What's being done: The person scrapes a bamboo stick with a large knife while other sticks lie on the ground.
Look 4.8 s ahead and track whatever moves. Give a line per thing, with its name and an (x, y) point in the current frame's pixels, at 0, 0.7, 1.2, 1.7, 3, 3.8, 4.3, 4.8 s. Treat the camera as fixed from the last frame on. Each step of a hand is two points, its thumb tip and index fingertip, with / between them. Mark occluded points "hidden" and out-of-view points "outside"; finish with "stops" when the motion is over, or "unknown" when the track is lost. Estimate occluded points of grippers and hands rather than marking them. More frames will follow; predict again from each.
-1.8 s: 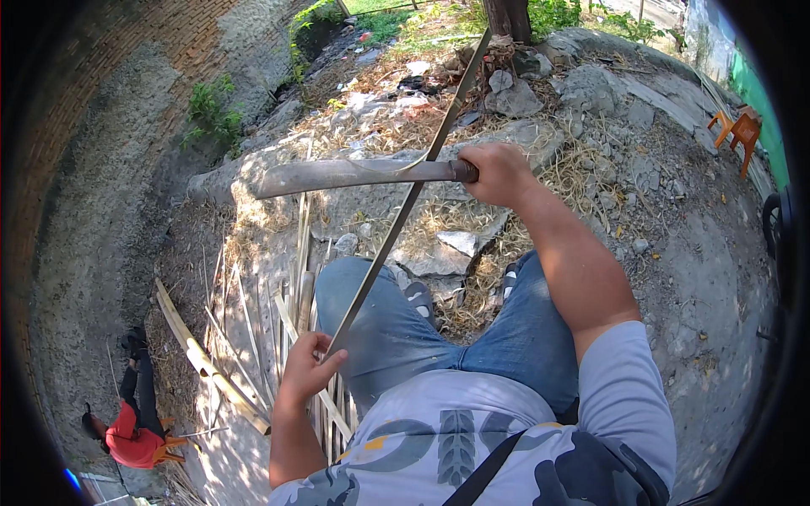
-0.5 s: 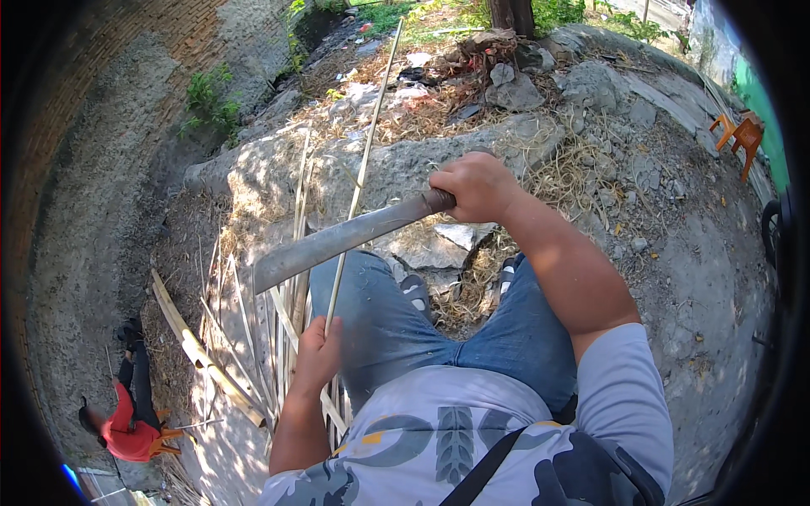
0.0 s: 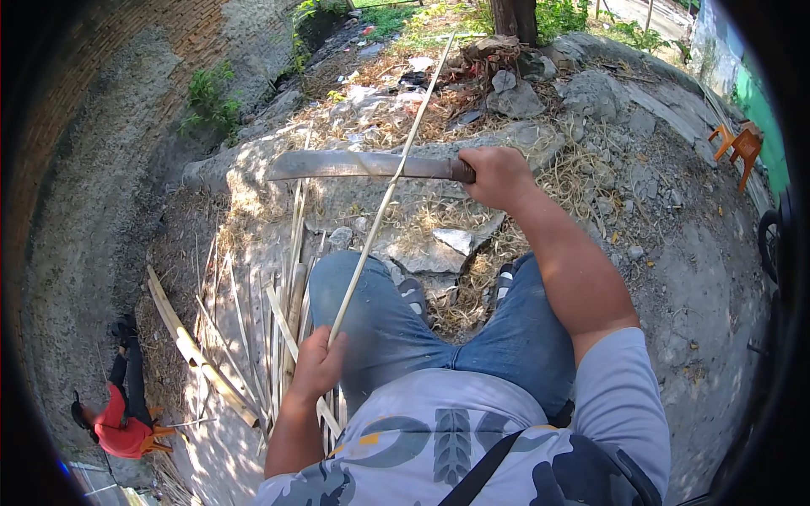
large machete knife with brown handle: (390, 166) (397, 165) (375, 243) (383, 214) (445, 108) (509, 80) (539, 78) (505, 74)
long bamboo strip: (389, 194) (385, 200) (395, 197) (388, 191) (388, 227) (390, 219) (384, 210) (356, 202)
left hand: (343, 335)/(339, 345) (333, 340)/(326, 353) (340, 339)/(334, 351) (336, 336)/(329, 350) (316, 362)/(307, 377) (300, 374)/(297, 385) (311, 356)/(303, 356) (321, 338)/(320, 345)
right hand: (467, 181)/(468, 169) (473, 180)/(472, 168) (445, 206)/(441, 200) (451, 201)/(448, 191) (505, 152)/(508, 145) (528, 145)/(533, 138) (526, 137)/(530, 142) (512, 134)/(519, 133)

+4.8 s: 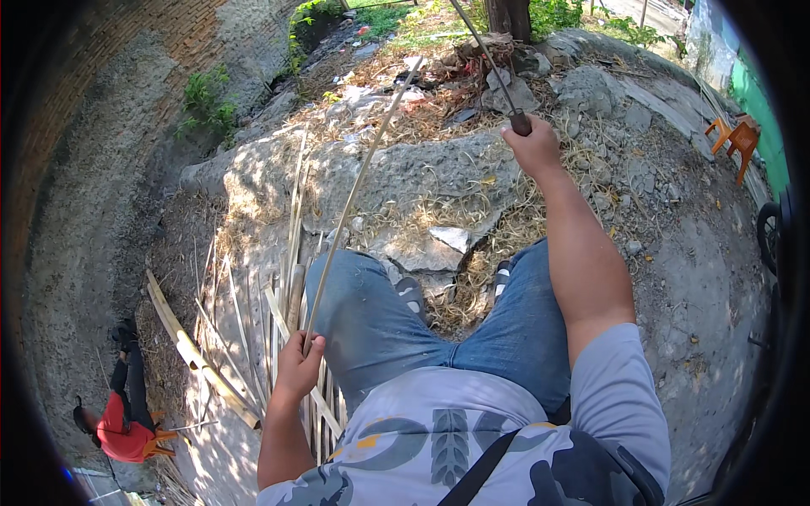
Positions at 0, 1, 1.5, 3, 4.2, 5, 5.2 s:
large machete knife with brown handle: (496, 71) (419, 103) (376, 197) (386, 162) (375, 180) (385, 152) (377, 242)
long bamboo strip: (351, 202) (376, 186) (398, 193) (384, 186) (386, 173) (376, 173) (394, 185)
left hand: (318, 339)/(317, 345) (342, 311)/(335, 327) (343, 310)/(335, 328) (327, 306)/(337, 324) (327, 307)/(337, 325) (329, 307)/(339, 324) (336, 309)/(338, 326)
right hand: (504, 131)/(512, 129) (475, 160)/(478, 149) (455, 197)/(452, 185) (465, 184)/(463, 174) (456, 186)/(456, 176) (457, 181)/(461, 172) (445, 209)/(439, 199)

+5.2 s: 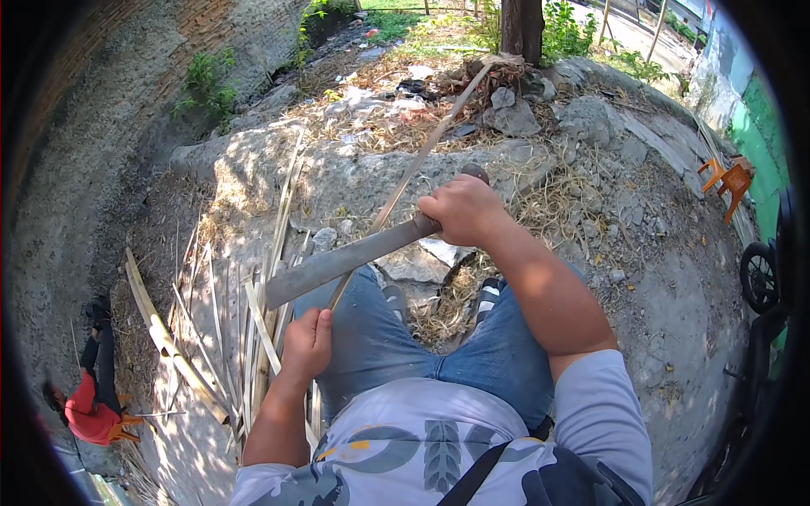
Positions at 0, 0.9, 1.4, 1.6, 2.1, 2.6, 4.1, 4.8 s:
large machete knife with brown handle: (373, 247) (383, 214) (422, 118) (377, 231) (423, 115) (403, 137) (415, 142) (370, 201)
long bamboo strip: (397, 191) (401, 197) (374, 208) (373, 196) (374, 200) (376, 202) (396, 220) (370, 218)
left hand: (325, 311)/(325, 327) (314, 333)/(312, 347) (296, 356)/(300, 364) (303, 345)/(306, 354) (304, 349)/(306, 360) (309, 347)/(311, 358) (351, 364)/(335, 363) (343, 372)/(327, 372)
right hand: (445, 221)/(441, 211) (462, 200)/(463, 189) (477, 174)/(486, 168) (454, 206)/(453, 194) (475, 171)/(483, 165) (467, 183)/(472, 177) (471, 191)/(474, 182) (454, 214)/(451, 203)

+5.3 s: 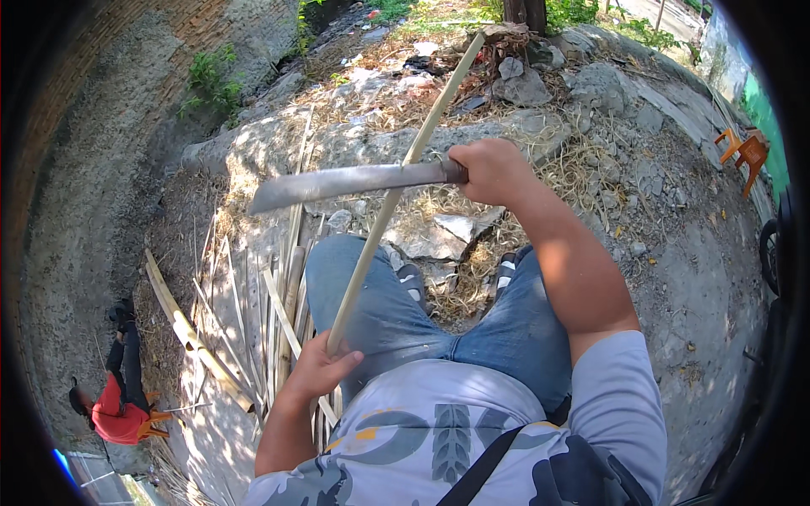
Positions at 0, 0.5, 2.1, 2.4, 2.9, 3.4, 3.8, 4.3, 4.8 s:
large machete knife with brown handle: (376, 177) (374, 234) (375, 227) (400, 151) (372, 225) (410, 121) (396, 130) (365, 193) (385, 157)
long bamboo strip: (395, 194) (399, 198) (384, 208) (387, 206) (393, 202) (401, 214) (391, 209) (383, 187) (377, 186)
left hand: (360, 354)/(345, 354) (366, 355)/(351, 353) (346, 376)/(332, 375) (352, 372)/(336, 368) (355, 372)/(339, 369) (358, 377)/(342, 373) (357, 373)/(341, 371) (355, 353)/(341, 357) (346, 354)/(331, 357)
right hand: (465, 181)/(461, 171) (448, 208)/(441, 200) (452, 191)/(453, 182) (479, 169)/(480, 160) (447, 193)/(447, 183) (481, 158)/(487, 149) (475, 167)/(477, 157) (452, 186)/(449, 176) (474, 166)/(473, 157)

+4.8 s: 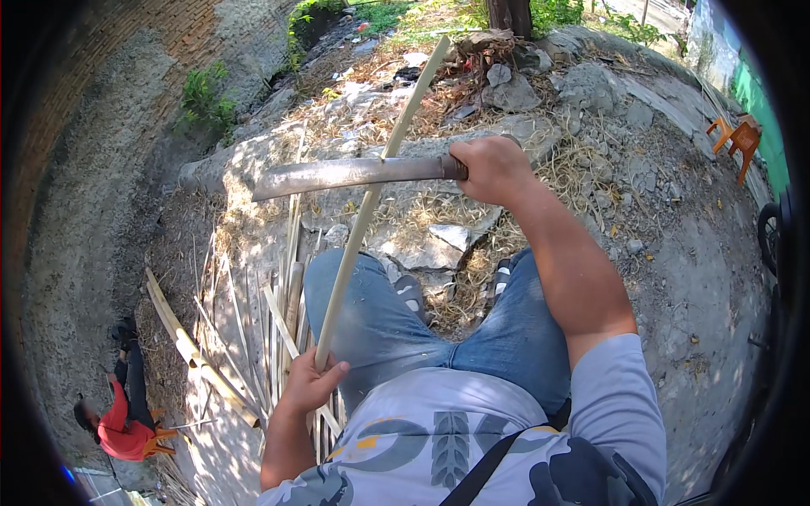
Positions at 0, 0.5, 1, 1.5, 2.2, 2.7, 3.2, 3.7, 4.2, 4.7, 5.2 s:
large machete knife with brown handle: (377, 171) (408, 110) (372, 218) (397, 153) (392, 154) (402, 130) (362, 250) (434, 97) (392, 149) (367, 201) (377, 184)
long bamboo strip: (371, 200) (387, 217) (384, 205) (383, 222) (376, 222) (374, 220) (376, 210) (391, 233) (384, 235) (382, 234) (378, 233)
left hand: (346, 365)/(332, 369) (344, 375)/(329, 378) (353, 368)/(338, 372) (356, 381)/(339, 384) (349, 382)/(333, 382) (347, 382)/(329, 383) (352, 372)/(335, 373) (344, 388)/(326, 386) (348, 402)/(328, 395) (368, 376)/(353, 366) (371, 374)/(355, 363)
right hand: (465, 176)/(464, 167) (479, 156)/(478, 148) (450, 193)/(447, 183) (473, 173)/(471, 165) (471, 175)/(471, 165) (474, 171)/(474, 162) (436, 213)/(431, 205) (490, 154)/(495, 149) (471, 173)/(470, 165) (449, 198)/(445, 187) (454, 191)/(453, 179)

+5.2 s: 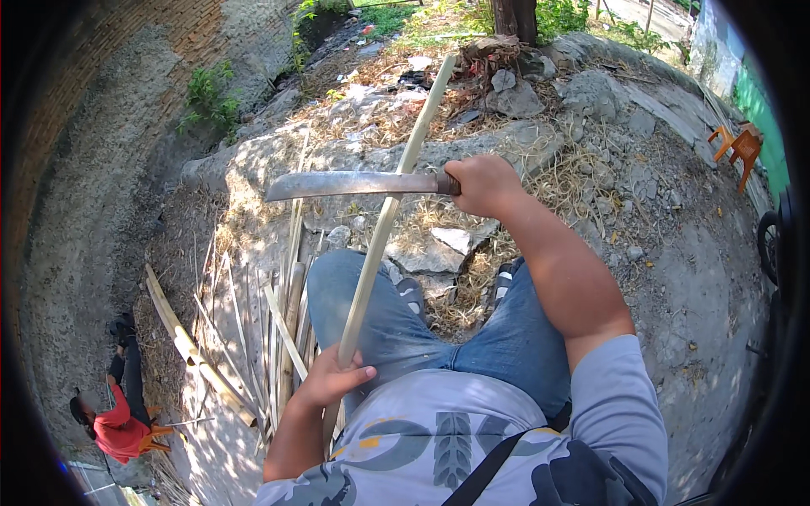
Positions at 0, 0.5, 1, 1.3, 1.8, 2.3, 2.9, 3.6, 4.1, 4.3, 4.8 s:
large machete knife with brown handle: (382, 183) (361, 245) (368, 218) (380, 188) (363, 238) (385, 166) (441, 88) (365, 196) (347, 269) (379, 177) (361, 231)
long bamboo strip: (382, 231) (373, 215) (379, 215) (390, 227) (381, 219) (363, 225) (370, 225) (371, 214) (372, 207) (379, 221) (382, 216)
left hand: (372, 372)/(357, 362) (368, 366)/(349, 360) (376, 365)/(357, 355) (359, 385)/(341, 372) (375, 370)/(356, 358) (364, 381)/(344, 369) (350, 395)/(330, 384) (366, 368)/(343, 359) (373, 356)/(353, 344) (370, 361)/(353, 349) (368, 363)/(350, 353)
right hand: (458, 192)/(457, 179) (437, 211)/(432, 202) (445, 208)/(441, 198) (460, 189)/(458, 180) (437, 217)/(431, 208) (461, 186)/(459, 174) (485, 149)/(490, 144) (446, 202)/(442, 195) (415, 231)/(413, 224) (456, 192)/(455, 183) (433, 213)/(429, 205)

